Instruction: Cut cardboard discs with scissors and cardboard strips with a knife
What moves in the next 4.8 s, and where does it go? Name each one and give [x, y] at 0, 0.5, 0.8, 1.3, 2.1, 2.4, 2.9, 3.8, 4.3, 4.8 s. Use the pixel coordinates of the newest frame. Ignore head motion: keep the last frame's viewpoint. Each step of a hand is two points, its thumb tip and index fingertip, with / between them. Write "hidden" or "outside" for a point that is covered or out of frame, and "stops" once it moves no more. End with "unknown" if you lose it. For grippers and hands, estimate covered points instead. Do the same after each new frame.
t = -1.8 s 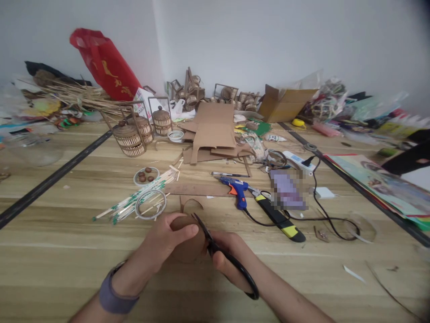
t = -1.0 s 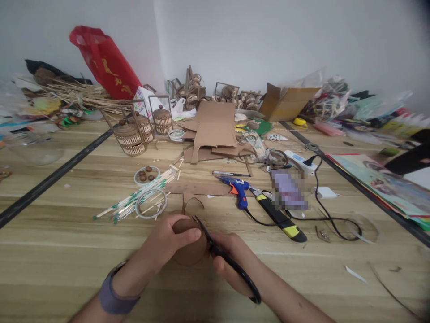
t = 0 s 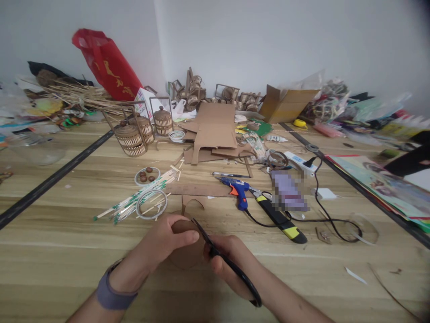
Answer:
round cardboard disc: [186, 248] [185, 248] [185, 248] [183, 248] [181, 249] [181, 249] [181, 249] [179, 249] [201, 231] [208, 241]
black scissors: [222, 257] [222, 257] [222, 257] [221, 258] [220, 258] [219, 259] [219, 259] [218, 259] [229, 237] [232, 232]
curled cardboard offcut: [193, 200] [193, 201] [193, 201] [193, 200] [192, 202] [192, 202] [191, 203] [190, 207] [182, 200] [182, 200]
left hand: [201, 236]/[200, 231] [199, 236]/[199, 232] [199, 237]/[198, 234] [198, 237]/[195, 233] [197, 239]/[194, 233] [196, 239]/[193, 232] [197, 239]/[194, 231] [197, 238]/[194, 232] [189, 207]/[208, 214] [198, 235]/[214, 217]
right hand: [215, 265]/[213, 268] [213, 264]/[213, 269] [211, 262]/[213, 269] [210, 264]/[212, 269] [206, 267]/[212, 270] [206, 270]/[213, 271] [204, 272]/[213, 269] [202, 267]/[213, 268] [209, 227]/[216, 238] [214, 222]/[216, 230]

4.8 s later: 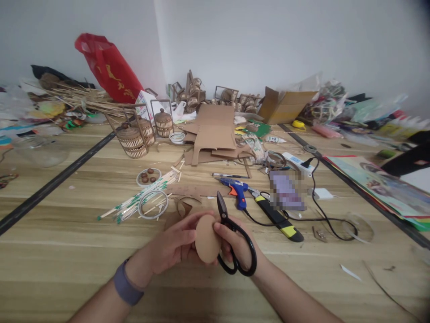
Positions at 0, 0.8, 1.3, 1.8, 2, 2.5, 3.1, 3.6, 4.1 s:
round cardboard disc: [208, 239] [200, 218] [203, 218] [202, 218] [203, 218] [201, 225] [198, 213] [178, 201] [152, 204]
black scissors: [230, 231] [228, 230] [226, 232] [226, 232] [226, 232] [225, 231] [228, 230] [220, 243] [227, 239]
left hand: [199, 232]/[214, 216] [191, 213]/[201, 206] [195, 219]/[201, 208] [195, 217]/[202, 209] [195, 218]/[201, 210] [203, 223]/[204, 215] [199, 215]/[199, 209] [166, 193]/[185, 193] [128, 192]/[167, 194]
right hand: [213, 220]/[215, 229] [211, 226]/[210, 213] [211, 226]/[208, 213] [212, 225]/[204, 215] [211, 224]/[204, 215] [209, 228]/[204, 214] [207, 225]/[210, 211] [216, 244]/[219, 228] [233, 243]/[226, 228]

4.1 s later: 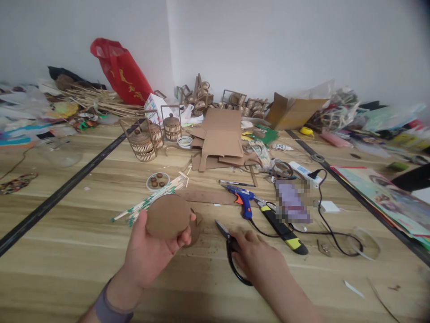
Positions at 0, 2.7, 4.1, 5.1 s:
round cardboard disc: [168, 216] [187, 238] [176, 185] hidden
black scissors: [232, 247] [235, 246] [251, 250] [251, 250]
left hand: [148, 205]/[180, 205] [184, 245]/[180, 240] [176, 193]/[173, 190] [165, 181]/[160, 180]

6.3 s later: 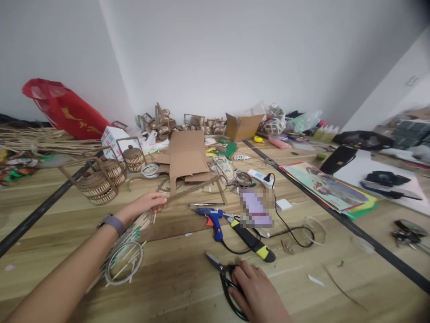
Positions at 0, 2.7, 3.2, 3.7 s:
wide rectangular cardboard sheet: hidden hidden [239, 137] [208, 261]
tapered cardboard strip: [189, 189] [177, 199] stops
large notched cardboard sheet: [187, 155] [175, 140] [181, 155] [181, 162]
left hand: [168, 199]/[169, 202] [148, 147]/[148, 151] [159, 167]/[158, 164] [151, 262]/[158, 246]

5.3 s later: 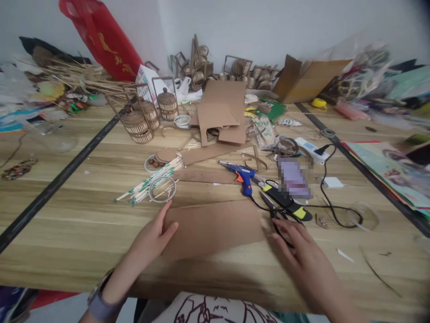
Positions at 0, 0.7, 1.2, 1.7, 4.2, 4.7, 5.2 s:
black scissors: [277, 219] [282, 218] [282, 218] [280, 213] [288, 201] stops
wide rectangular cardboard sheet: hidden [208, 230] [208, 230] [208, 230] [224, 227] [224, 230] [222, 210]
straight cardboard strip: [205, 176] [205, 176] [205, 176] [205, 176] [216, 212] [222, 217] [217, 199]
black and yellow utility knife: [287, 203] [287, 203] [287, 203] [287, 203] [277, 221] [272, 200] [272, 189]
white ring: [163, 189] [162, 183] [143, 178] hidden [145, 181] stops
right hand: [275, 234]/[270, 223] [245, 245]/[239, 230] [243, 240]/[239, 226] [276, 204]/[271, 204] [279, 228]/[272, 215] [270, 204]/[271, 203] [270, 193]/[274, 193]

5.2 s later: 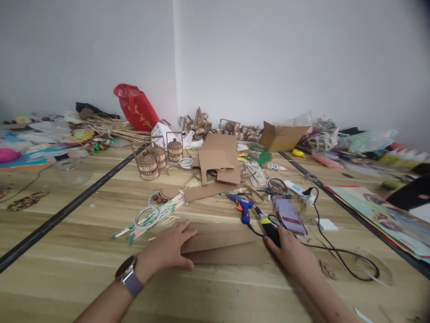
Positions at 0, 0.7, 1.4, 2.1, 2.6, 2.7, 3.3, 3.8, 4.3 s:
wide rectangular cardboard sheet: [222, 251] [220, 266] [220, 262] [207, 259] [213, 249] [213, 250] [206, 250] [204, 251] [207, 254]
straight cardboard strip: [216, 240] [215, 248] [223, 250] [215, 246] [216, 238] [216, 236] [208, 236] [206, 239] [209, 241]
black and yellow utility knife: [269, 230] [265, 223] stops
left hand: [191, 270]/[196, 232] [184, 281]/[191, 241] [202, 286]/[205, 240] [188, 274]/[194, 241] [182, 254]/[192, 236] [183, 248]/[190, 232] [171, 225]/[165, 231] [161, 227]/[166, 227] [164, 231]/[168, 231]
right hand: [269, 235]/[273, 236] [262, 227]/[268, 227] [252, 236]/[251, 230] [251, 253]/[242, 242] [250, 254]/[244, 244] [250, 250]/[243, 241] [247, 249]/[242, 243] [250, 252]/[244, 247] [255, 252]/[248, 246]

